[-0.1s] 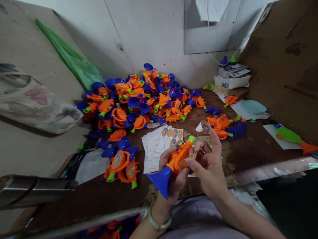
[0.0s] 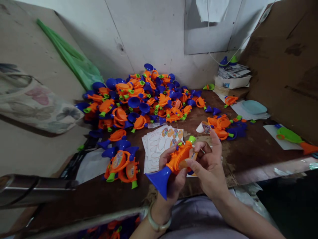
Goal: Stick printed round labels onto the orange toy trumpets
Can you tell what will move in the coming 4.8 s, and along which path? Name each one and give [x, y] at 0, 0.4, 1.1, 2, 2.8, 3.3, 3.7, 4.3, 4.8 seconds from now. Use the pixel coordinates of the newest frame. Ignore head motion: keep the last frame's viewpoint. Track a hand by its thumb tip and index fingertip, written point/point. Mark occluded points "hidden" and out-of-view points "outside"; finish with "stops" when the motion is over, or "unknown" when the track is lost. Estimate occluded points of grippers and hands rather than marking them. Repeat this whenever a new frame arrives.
orange toy trumpet with blue bell: [178, 159] [178, 160] [176, 160] [172, 163] [180, 146] [177, 158] stops
orange oval barcode label: [188, 160] [188, 160] [184, 162] [178, 165] hidden hidden hidden hidden hidden
oval cartoon label: [204, 127] [203, 129] [204, 129] [217, 116] [198, 143] [185, 162] stops
left hand: [187, 165]/[175, 150] [185, 166]/[174, 151] [180, 166]/[172, 152] [174, 169]/[167, 151] unknown
right hand: [185, 159]/[209, 130] [185, 160]/[209, 130] [188, 156]/[210, 133] [186, 149]/[214, 124] [158, 161]/[164, 148] [183, 160]/[192, 151] [180, 162]/[191, 153] [183, 160]/[193, 153] [183, 160]/[194, 155]

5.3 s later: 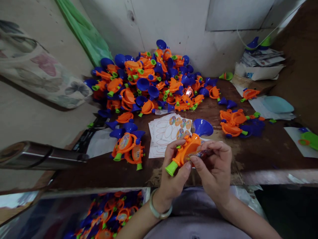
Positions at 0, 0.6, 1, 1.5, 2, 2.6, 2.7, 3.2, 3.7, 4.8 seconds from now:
orange toy trumpet with blue bell: [188, 149] [188, 151] [188, 151] [158, 141] [144, 146] stops
partly used sheet of oval labels: [177, 129] [177, 129] [177, 129] [177, 129] [177, 129] [175, 129] [176, 128] [180, 116] [182, 113] [176, 113]
oval cartoon label: [195, 155] [191, 157] [190, 157] [162, 145] [152, 146] [146, 147] stops
oval cartoon label: hidden hidden hidden [180, 135] [180, 135] [180, 135] [181, 131] [184, 125] [189, 121] [200, 131]
orange oval barcode label: hidden hidden hidden [186, 137] [186, 137] [186, 137] [187, 133] [188, 134] hidden [184, 123]
left hand: [190, 160]/[184, 144] [189, 164]/[183, 146] [187, 163]/[182, 147] [159, 150]/[153, 135] [149, 164]/[152, 148] [179, 157]/[179, 145] [179, 155]/[180, 146] [178, 124]/[180, 122] [192, 122]/[189, 121] [172, 113]/[173, 112]
right hand: [193, 154]/[207, 150] [197, 149]/[201, 149] [196, 147]/[200, 147] [203, 134]/[215, 120] [184, 132]/[185, 116] [184, 133]/[183, 117] [184, 130]/[183, 116] [187, 128]/[187, 116] [193, 120]/[191, 121] [203, 126]/[195, 131]

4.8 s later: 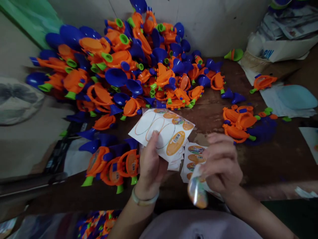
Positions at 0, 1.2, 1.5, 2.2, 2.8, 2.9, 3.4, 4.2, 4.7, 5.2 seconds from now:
orange toy trumpet with blue bell: [197, 92] [197, 92] [197, 92] [197, 92] [197, 92] [197, 92] [189, 133] [172, 166] stops
partly used sheet of oval labels: [162, 132] [151, 149] [150, 149] [153, 152] [158, 138] [160, 138] [152, 144] stops
oval cartoon label: [198, 193] [180, 145] [184, 138] [171, 147] [219, 80] [215, 77] [277, 97] [238, 126] [234, 127] [236, 131]
orange oval barcode label: [175, 143] [172, 158] [173, 157] [172, 163] [202, 130] [207, 125] [234, 96] [181, 175] [181, 177] [181, 181]
left hand: [158, 127]/[162, 120] [153, 143]/[150, 132] [154, 143]/[151, 130] [154, 145]/[154, 135] [157, 146]/[136, 131] [159, 148]/[148, 132] [173, 154]/[181, 141] [183, 196]/[167, 147] [179, 178]/[161, 152] [176, 176]/[161, 153]
right hand: [202, 163]/[190, 170] [182, 149]/[182, 147] [181, 147]/[182, 142] [182, 151]/[177, 153] [194, 97]/[219, 80] [192, 97]/[214, 79] [211, 136]/[255, 112] [186, 162]/[239, 133] [182, 168]/[231, 134] [182, 173]/[232, 135]

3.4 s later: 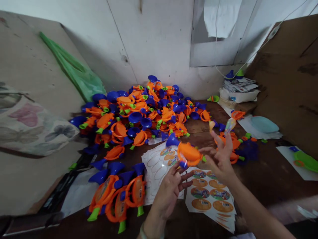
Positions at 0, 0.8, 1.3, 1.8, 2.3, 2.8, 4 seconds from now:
orange toy trumpet with blue bell: [188, 153] [179, 177] [178, 176] [179, 177] [177, 181] [175, 182] [179, 177]
oval cartoon label: [230, 125] [211, 139] [208, 139] [208, 140] [215, 143] [221, 131] [187, 182]
orange oval barcode label: [212, 125] [186, 179] [186, 179] [186, 180] [184, 186] [182, 182] hidden
left hand: [178, 171]/[183, 163] [189, 195]/[173, 165] [184, 187]/[169, 169] [182, 186]/[169, 169] [182, 191]/[174, 175] [178, 190]/[167, 172] [184, 197]/[173, 171]
right hand: [205, 154]/[225, 134] [188, 173]/[214, 145] [186, 175]/[211, 147] [187, 176]/[212, 147] [191, 172]/[218, 154] [191, 162]/[218, 141] [187, 179]/[196, 174]

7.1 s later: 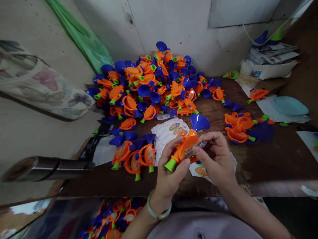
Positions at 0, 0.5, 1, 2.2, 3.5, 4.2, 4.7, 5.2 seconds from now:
orange toy trumpet with blue bell: [148, 155] [148, 155] [148, 155] [148, 155] [148, 155] [142, 158] [120, 213] hidden
orange toy trumpet with blue bell: [185, 146] [185, 147] [184, 147] [183, 147] [141, 149] [117, 153] [90, 222] hidden
bunch of labelled orange toy trumpets: [128, 157] [128, 157] [128, 157] [128, 157] hidden [126, 164] [100, 219] hidden
oval cartoon label: [195, 149] [194, 148] [193, 149] [192, 150] [145, 149] [116, 150] hidden hidden
left hand: [187, 159]/[181, 140] [188, 160]/[181, 140] [190, 160]/[180, 140] [185, 158]/[180, 141] [136, 156]/[120, 145] [113, 152]/[116, 149] unknown
right hand: [191, 147]/[203, 142] [191, 148]/[201, 142] [190, 147]/[201, 143] [189, 149]/[199, 143] [190, 132]/[198, 120] [144, 167]/[149, 144] [129, 219]/[125, 187] [164, 138]/[166, 132]

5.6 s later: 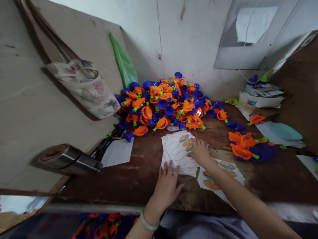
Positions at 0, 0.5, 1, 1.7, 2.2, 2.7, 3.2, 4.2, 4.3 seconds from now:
orange toy trumpet with blue bell: hidden hidden hidden hidden hidden hidden hidden [209, 131] [210, 139]
partly used sheet of oval labels: [182, 149] [187, 165] [192, 200] [193, 192] [193, 182] [193, 190] [195, 182] [196, 151] [196, 151]
orange oval label: hidden hidden hidden hidden hidden [192, 167] [196, 160] [227, 108] [236, 110]
left hand: [179, 185]/[179, 167] [169, 166]/[172, 157] [192, 172]/[190, 163] [199, 176]/[196, 168] [190, 159]/[187, 153] [196, 164]/[193, 158] [196, 155]/[189, 150] [199, 142]/[196, 137] [206, 144]/[202, 139]
right hand: [187, 148]/[188, 139] [195, 153]/[194, 156] [196, 174]/[192, 172] [198, 178]/[194, 184] [204, 180]/[199, 169] [203, 174]/[202, 158] [207, 173]/[199, 167] [210, 131]/[227, 113] [211, 139]/[222, 119]

